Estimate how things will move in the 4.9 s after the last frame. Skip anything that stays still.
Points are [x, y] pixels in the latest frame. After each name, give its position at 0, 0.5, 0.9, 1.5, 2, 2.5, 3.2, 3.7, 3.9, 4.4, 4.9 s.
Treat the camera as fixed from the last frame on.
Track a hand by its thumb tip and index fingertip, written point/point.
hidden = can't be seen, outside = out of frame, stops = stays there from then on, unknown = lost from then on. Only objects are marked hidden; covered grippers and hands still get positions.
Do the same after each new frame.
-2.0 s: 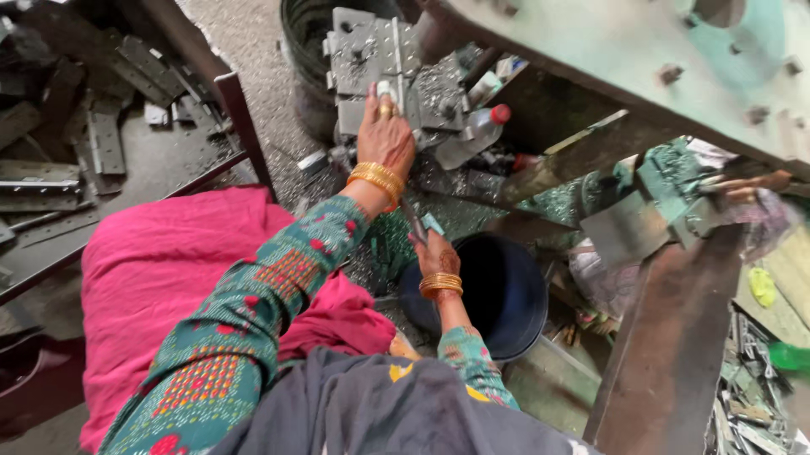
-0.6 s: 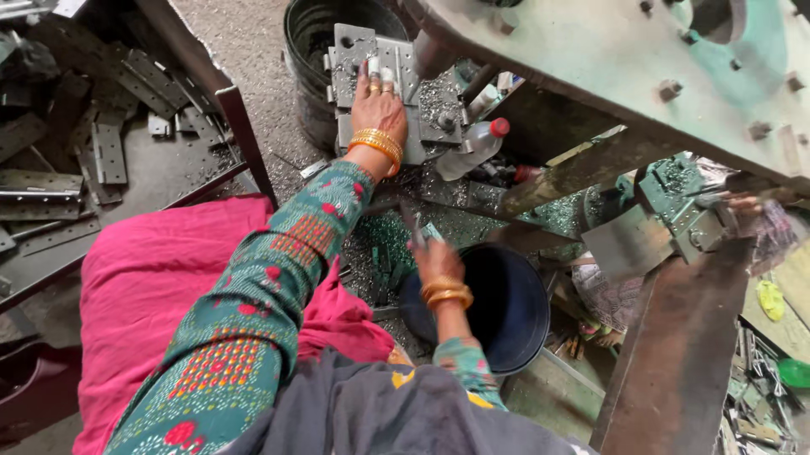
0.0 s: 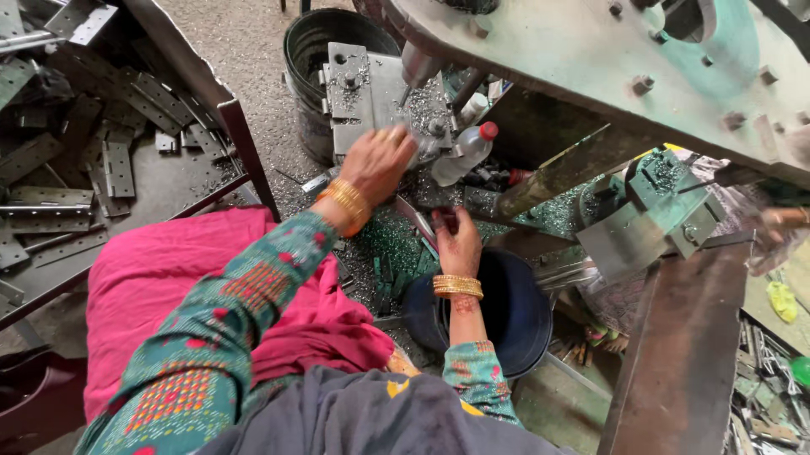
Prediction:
steel hinge with holes: [396, 142] [404, 142] [400, 131] [396, 110] [401, 91] [374, 73] [383, 88] stops
steel hinge with holes: hidden hidden hidden hidden hidden hidden hidden [203, 189] [260, 183] [351, 207] [394, 147]
metal drill press lever: [418, 221] [424, 225] [420, 220] [416, 235] [418, 233] [419, 230] [443, 243] [418, 225] [438, 224] [438, 224] [418, 206]
left hand: [405, 156]/[410, 145] [392, 164]/[387, 156] [392, 143]/[391, 133] [396, 129]/[393, 125] [394, 117]/[391, 107] [377, 116]/[374, 87] [165, 152]/[153, 145] [204, 188]/[196, 180] [262, 206]/[264, 188] [341, 213]/[346, 198] [385, 146]/[389, 129]
right hand: [433, 212]/[441, 209] [440, 216]/[443, 216] [430, 232]/[441, 225] [411, 249]/[427, 252] [408, 246]/[424, 249] [414, 245]/[430, 245] [454, 230]/[456, 227] [417, 217]/[424, 215] [325, 227]/[333, 191] [361, 236]/[356, 211] [431, 222]/[440, 201]

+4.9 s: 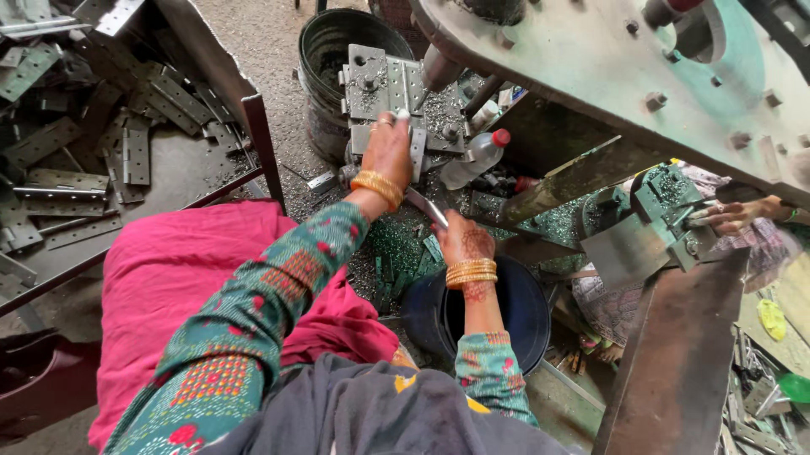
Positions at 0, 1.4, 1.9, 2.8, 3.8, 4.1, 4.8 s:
steel hinge with holes: [408, 149] [412, 117] [413, 84] [409, 134] [422, 147] [412, 133] [418, 108]
metal drill press lever: [428, 209] [421, 233] [428, 224] [428, 220] [436, 226] [431, 224] [423, 236]
left hand: [399, 148]/[403, 132] [408, 135]/[404, 122] [407, 118]/[403, 115] [397, 168]/[396, 153] [418, 171]/[409, 159] [418, 159]/[403, 149] [413, 135]/[408, 127]
right hand: [441, 224]/[451, 204] [423, 249]/[429, 252] [423, 247]/[438, 255] [444, 217]/[452, 216] [445, 217]/[453, 220] [437, 233]/[448, 232] [415, 253]/[428, 260]

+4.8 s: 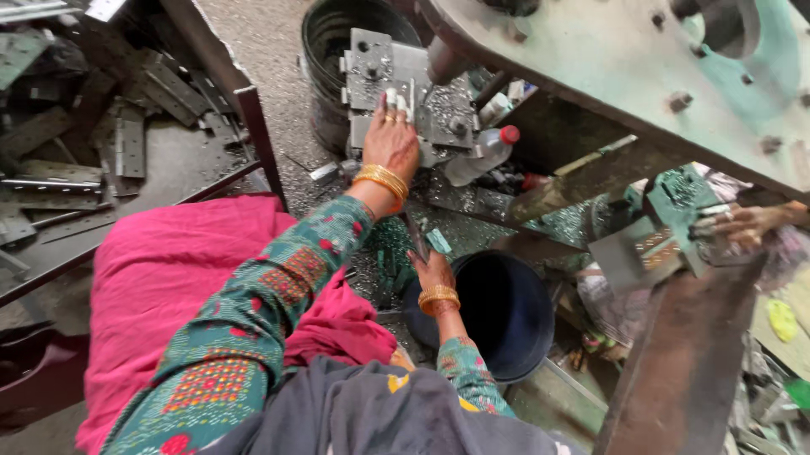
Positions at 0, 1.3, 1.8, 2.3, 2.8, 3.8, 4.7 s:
steel hinge with holes: [410, 105] [277, 163] [245, 163] [213, 162] [181, 162] stops
steel hinge with holes: hidden hidden hidden [195, 145] [311, 193] [408, 144] [407, 106]
metal drill press lever: [415, 235] [431, 229] [425, 237] [424, 232] [427, 238] [418, 216] [412, 232]
left hand: [406, 132]/[400, 123] [286, 171]/[279, 157] [219, 140]/[219, 123] [204, 161]/[204, 161] [310, 198]/[311, 179] [402, 167]/[397, 156] [402, 131]/[399, 121]
right hand: [407, 253]/[420, 259] [452, 228]/[463, 229] [448, 246]/[460, 253] [446, 246]/[458, 246] [310, 226]/[327, 185] [423, 233]/[434, 224] [407, 254]/[420, 261]

